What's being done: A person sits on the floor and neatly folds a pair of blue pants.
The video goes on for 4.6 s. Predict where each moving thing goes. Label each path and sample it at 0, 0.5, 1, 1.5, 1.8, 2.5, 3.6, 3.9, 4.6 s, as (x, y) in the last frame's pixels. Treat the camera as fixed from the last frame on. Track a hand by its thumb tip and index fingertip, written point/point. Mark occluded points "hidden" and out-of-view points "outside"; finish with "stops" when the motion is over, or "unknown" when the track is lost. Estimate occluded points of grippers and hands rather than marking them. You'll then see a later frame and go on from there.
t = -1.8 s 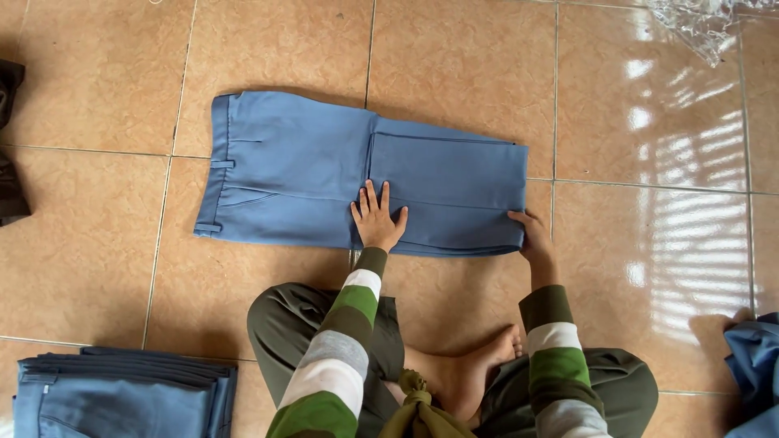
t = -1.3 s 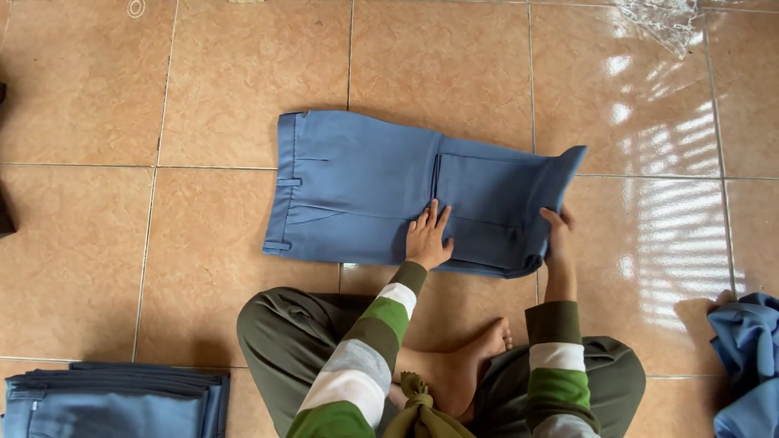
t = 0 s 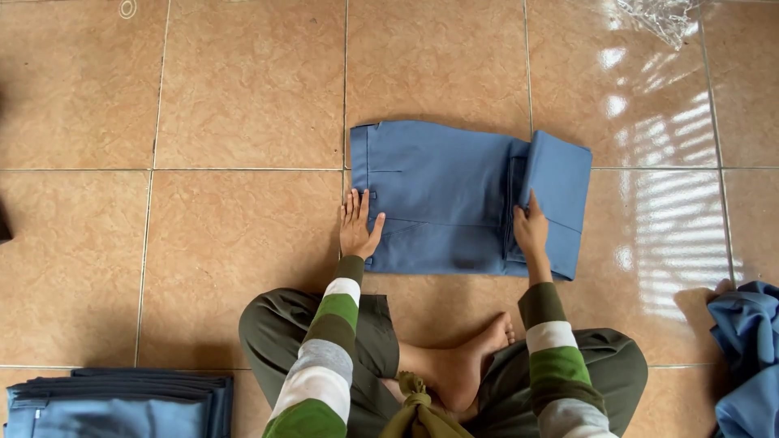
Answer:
blue pants: (465, 201) (442, 200) (431, 199) (437, 199) (437, 193) (439, 199) (435, 202) (448, 207) (493, 191)
left hand: (384, 215)/(366, 189) (367, 209)/(364, 189) (356, 201)/(350, 196) (408, 209)/(396, 182) (388, 184)/(385, 152) (418, 219)/(404, 194) (395, 221)/(372, 200) (408, 227)/(395, 200) (388, 205)/(385, 191)
right hand: (517, 208)/(530, 189) (388, 210)/(396, 188) (368, 226)/(370, 198) (460, 218)/(468, 190) (459, 240)/(480, 204) (463, 229)/(478, 205) (479, 226)/(512, 214) (480, 221)/(499, 208) (434, 187)/(441, 179)

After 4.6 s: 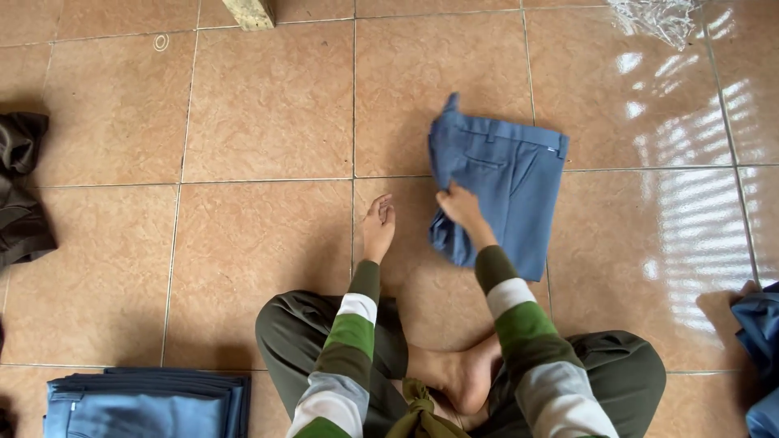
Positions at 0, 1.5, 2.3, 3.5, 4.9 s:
blue pants: (499, 195) (442, 194) (447, 200) (316, 220) outside
left hand: (393, 209)/(391, 196) (432, 195)/(416, 167) (415, 191)/(398, 202) (258, 231)/(259, 222) outside
right hand: (440, 192)/(448, 185) (448, 188)/(462, 163) (478, 194)/(502, 197) (368, 178)/(389, 166) outside/(151, 397)

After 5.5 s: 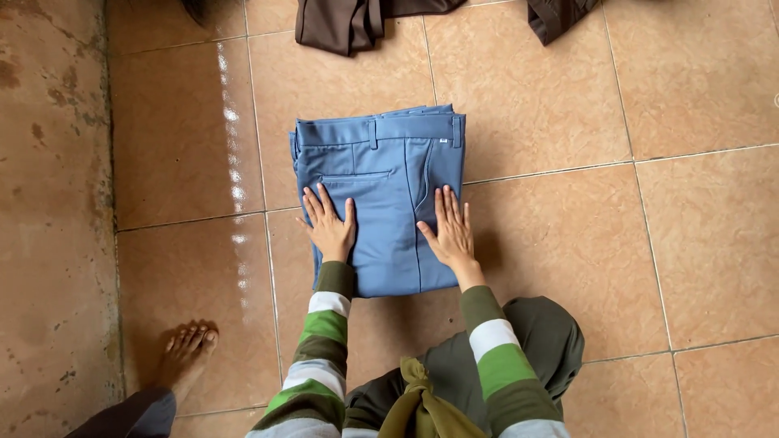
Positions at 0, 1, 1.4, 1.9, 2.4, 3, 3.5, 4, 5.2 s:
blue pants: (382, 202) (392, 206) (401, 193) (401, 193) (401, 193) hidden hidden hidden hidden
left hand: (352, 200)/(320, 184) (342, 178)/(300, 182) (550, 191)/(542, 155) (655, 338)/(673, 299) outside outside outside outside outside
right hand: (419, 223)/(437, 191) (449, 209)/(472, 183) (547, 221)/(581, 208) (664, 359)/(696, 366) outside outside outside outside outside

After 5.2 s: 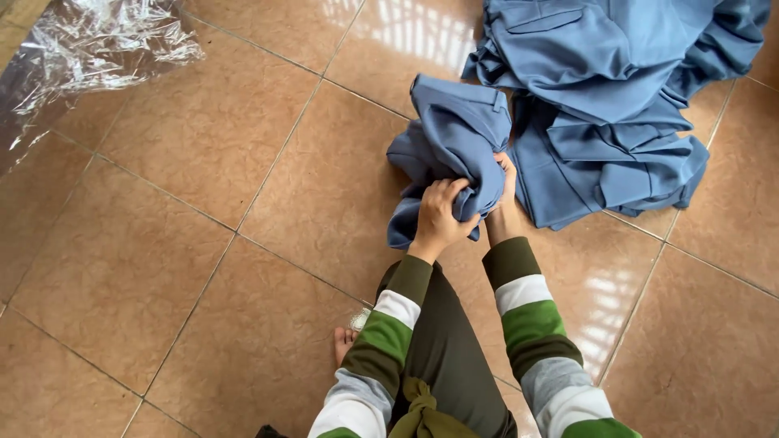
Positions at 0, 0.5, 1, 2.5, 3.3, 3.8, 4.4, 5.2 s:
blue pants: (453, 152) (342, 153) (278, 201) (180, 349) (200, 346) (152, 387) (148, 391) (147, 397)
left hand: (477, 214)/(469, 183) (370, 215)/(371, 211) (305, 260)/(312, 253) (144, 426)/(128, 428) (152, 434)/(157, 421) outside outside outside
right hand: (491, 148)/(487, 153) (376, 152)/(374, 155) (304, 192)/(303, 191) (172, 356)/(186, 347) (154, 337)/(182, 312) (102, 408)/(88, 376) outside/(83, 437) (229, 363)/(216, 379)

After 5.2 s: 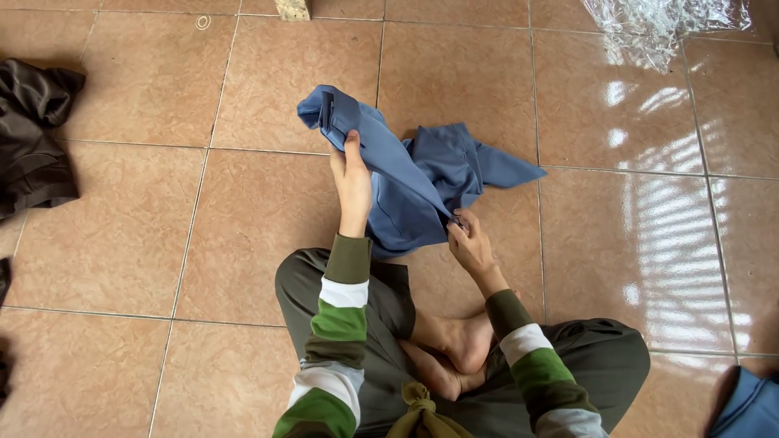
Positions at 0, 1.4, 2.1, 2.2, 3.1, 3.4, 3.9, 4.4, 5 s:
blue pants: (414, 176) (450, 136) (425, 182) (423, 181) (448, 183) (450, 179) (429, 178) (408, 165) (382, 159)
left hand: (355, 131)/(337, 119) (296, 129)/(309, 106) (301, 151)/(306, 133) (304, 148)/(310, 131) (316, 208)/(298, 226) (462, 242)/(455, 201) (402, 218)/(407, 201) (424, 209)/(441, 191) (389, 171)/(398, 142)
right hand: (456, 225)/(448, 222) (561, 123)/(593, 90) (451, 258)/(455, 241) (474, 224)/(481, 222) (511, 246)/(516, 248) (491, 238)/(496, 240) (460, 238)/(459, 231) (443, 211)/(440, 204) (469, 211)/(466, 208)

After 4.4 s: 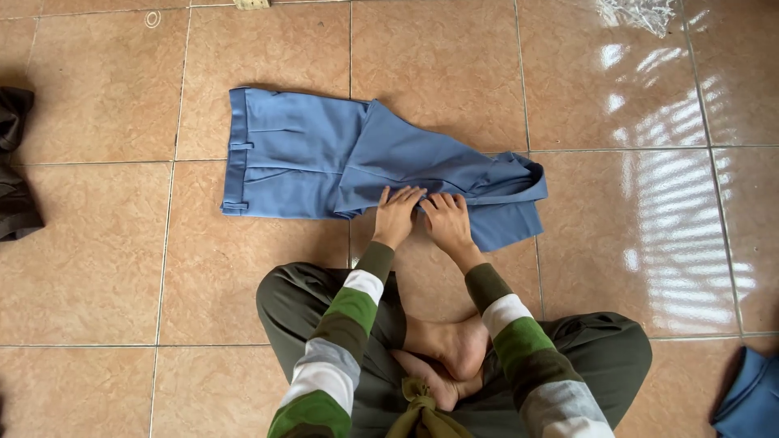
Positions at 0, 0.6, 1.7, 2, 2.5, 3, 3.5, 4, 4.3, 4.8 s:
blue pants: (387, 164) (357, 163) (371, 168) (365, 167) (407, 188) (405, 186) (363, 179) stops
left hand: (408, 208)/(424, 189) (365, 177)/(371, 146) (347, 184)/(352, 161) (335, 172)/(340, 149) (410, 239)/(413, 230) (462, 250)/(444, 211) (380, 227)/(357, 200) (433, 236)/(411, 203) (433, 237)/(410, 203) (421, 236)/(411, 206)
right hand: (428, 210)/(424, 203) (455, 209)/(452, 205) (522, 190)/(530, 199) (542, 189)/(543, 169) (565, 256)/(564, 257) (552, 256)/(560, 228) (497, 249)/(497, 223) (519, 200)/(531, 194) (483, 207)/(488, 185) (522, 206)/(523, 208)

